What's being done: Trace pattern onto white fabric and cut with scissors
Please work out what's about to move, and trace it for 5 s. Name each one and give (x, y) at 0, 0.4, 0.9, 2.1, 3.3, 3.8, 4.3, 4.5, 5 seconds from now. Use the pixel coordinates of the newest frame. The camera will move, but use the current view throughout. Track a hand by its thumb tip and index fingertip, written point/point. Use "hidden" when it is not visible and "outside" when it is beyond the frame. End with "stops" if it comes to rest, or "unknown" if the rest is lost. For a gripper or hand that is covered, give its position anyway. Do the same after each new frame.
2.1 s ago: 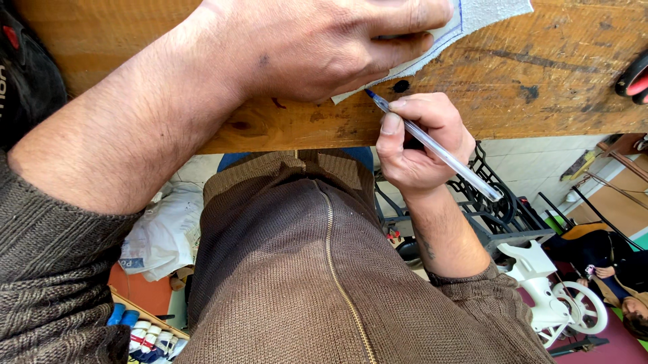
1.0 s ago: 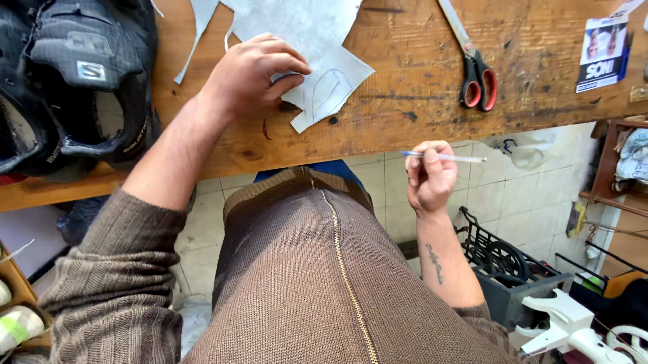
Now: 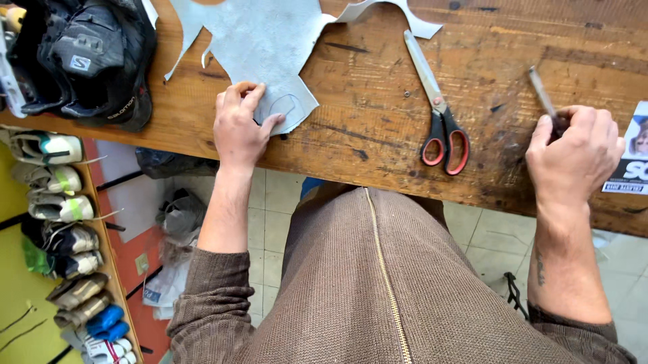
white fabric piece: (265, 42) (263, 44) (282, 42) (260, 80) (262, 136) (268, 143) (266, 144) (267, 144) (271, 147)
black and red scissors: (439, 109) (443, 110) (460, 154) (354, 94) (329, 180) (324, 229) (317, 214) (313, 210) (307, 206)
clear blue ballpoint pen: (544, 98) (543, 113) (543, 113) (543, 113) (543, 113) hidden hidden hidden hidden
left hand: (281, 114)/(264, 87) (285, 119)/(266, 96) (303, 103)/(294, 95) (255, 141)/(247, 142) (278, 182)/(299, 184) (294, 180)/(301, 183) (293, 182)/(300, 184) (295, 184)/(303, 185) (299, 185)/(305, 190)
right hand: (545, 121)/(566, 119) (442, 151)/(461, 131) (485, 183)/(500, 174) (338, 135)/(354, 126) (314, 202)/(331, 198) (322, 262)/(335, 252) (313, 243)/(326, 235) (309, 241)/(322, 235) (303, 237)/(315, 232)

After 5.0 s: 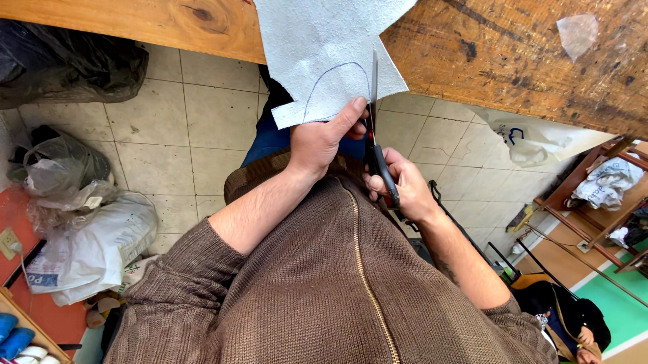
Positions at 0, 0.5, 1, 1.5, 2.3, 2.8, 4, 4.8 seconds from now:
white fabric piece: (324, 30) (323, 34) (323, 36) (321, 34) (317, 35) stops
left hand: (361, 102)/(360, 109) (361, 101)/(361, 114) (361, 103)/(361, 114) (359, 100)/(360, 116) (355, 102)/(356, 111) (355, 105)/(357, 115) (350, 100)/(351, 111) (347, 101)/(349, 112)

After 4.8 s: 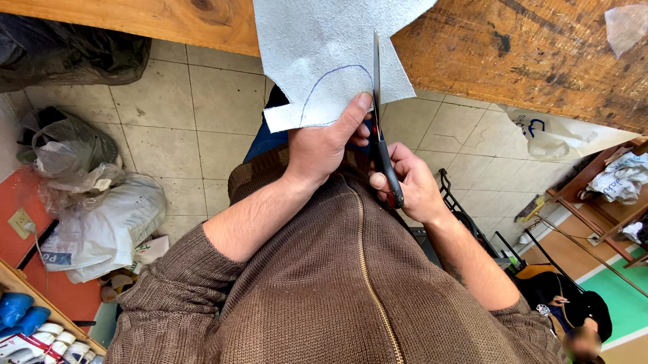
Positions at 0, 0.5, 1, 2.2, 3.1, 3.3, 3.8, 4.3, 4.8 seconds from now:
white fabric piece: (329, 30) (324, 33) (322, 36) (310, 24) (309, 20) (307, 20) (308, 15) (287, 12) (278, 14)
black and red scissors: (378, 127) (376, 125) (374, 126) (361, 125) (360, 125) (356, 121) (354, 120) (343, 122) (336, 114)
left hand: (363, 101)/(364, 112) (360, 103)/(360, 114) (356, 107)/(356, 117) (328, 94)/(329, 94) (327, 104)/(317, 89) (325, 104)/(314, 88) (310, 102)/(304, 87) (295, 102)/(278, 82) (279, 93)/(274, 84)
right hand: (370, 177)/(373, 168) (369, 175)/(373, 164) (369, 177)/(373, 165) (361, 176)/(361, 162) (364, 176)/(366, 164) (362, 175)/(361, 160) (366, 172)/(366, 160) (354, 176)/(359, 162) (350, 170)/(352, 155)

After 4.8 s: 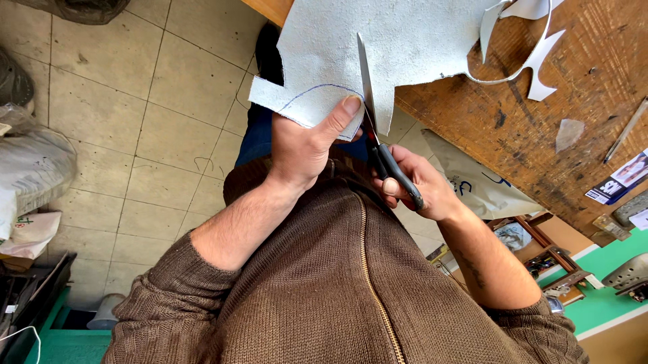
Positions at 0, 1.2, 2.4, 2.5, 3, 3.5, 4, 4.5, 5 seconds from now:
white fabric piece: (385, 35) (398, 30) (385, 28) (384, 25) (385, 21) (384, 23) (381, 22) (381, 24) (370, 22)
black and red scissors: (374, 133) (381, 131) (387, 127) (386, 124) (384, 120) (389, 119) (382, 114) stops
left hand: (357, 100)/(348, 91) (340, 98)/(334, 86) (336, 106)/(328, 86) (338, 106)/(329, 85) (336, 101)/(327, 80) (333, 101)/(326, 81) (330, 96)/(324, 78) (326, 95)/(320, 73) (322, 88)/(314, 89)
right hand: (379, 186)/(372, 173) (398, 181)/(390, 169) (411, 177)/(406, 161) (410, 175)/(404, 159) (408, 169)/(401, 155) (416, 169)/(411, 154) (411, 167)/(405, 150) (415, 165)/(410, 151) (407, 164)/(404, 149)

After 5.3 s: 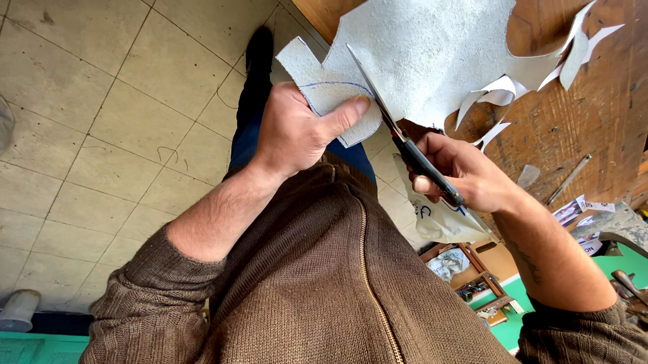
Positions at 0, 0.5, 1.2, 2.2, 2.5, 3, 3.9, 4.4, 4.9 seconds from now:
white fabric piece: (427, 56) (433, 59) (450, 62) outside outside (641, 67) outside outside outside
black and red scissors: (398, 133) (396, 131) (402, 134) (500, 133) (504, 134) (513, 139) (510, 148) (521, 150) (506, 143)
left hand: (366, 102)/(358, 106) (367, 104)/(363, 97) (379, 105)/(376, 111) (605, 128)/(592, 131) (610, 131)/(593, 124) (584, 137)/(570, 128) (621, 160)/(581, 162) (617, 161)/(574, 164) (594, 150)/(554, 158)
right hand: (413, 187)/(408, 172) (409, 182)/(404, 166) (415, 191)/(409, 175) (513, 192)/(487, 172) (515, 189)/(497, 169) (527, 194)/(502, 170) (524, 210)/(492, 180) (538, 214)/(503, 185) (523, 202)/(497, 176)

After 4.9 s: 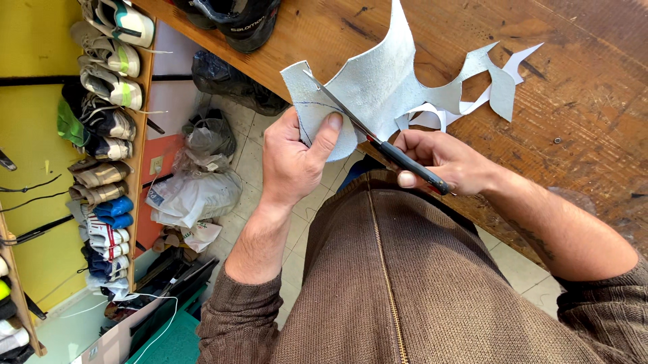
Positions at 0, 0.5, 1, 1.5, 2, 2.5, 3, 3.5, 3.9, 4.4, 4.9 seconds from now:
white fabric piece: (383, 83) (386, 87) (387, 91) (383, 93) (385, 99) (386, 103) (386, 106) (385, 105) (394, 104) (395, 103) (397, 100)
left hand: (334, 120)/(326, 130) (337, 119)/(332, 127) (339, 120)/(334, 128) (337, 120)/(335, 122) (333, 123)/(335, 123) (335, 124)/(336, 124) (335, 126)/(331, 133) (326, 120)/(327, 135) (335, 125)/(332, 143) (335, 124)/(330, 145) (325, 122)/(325, 142)

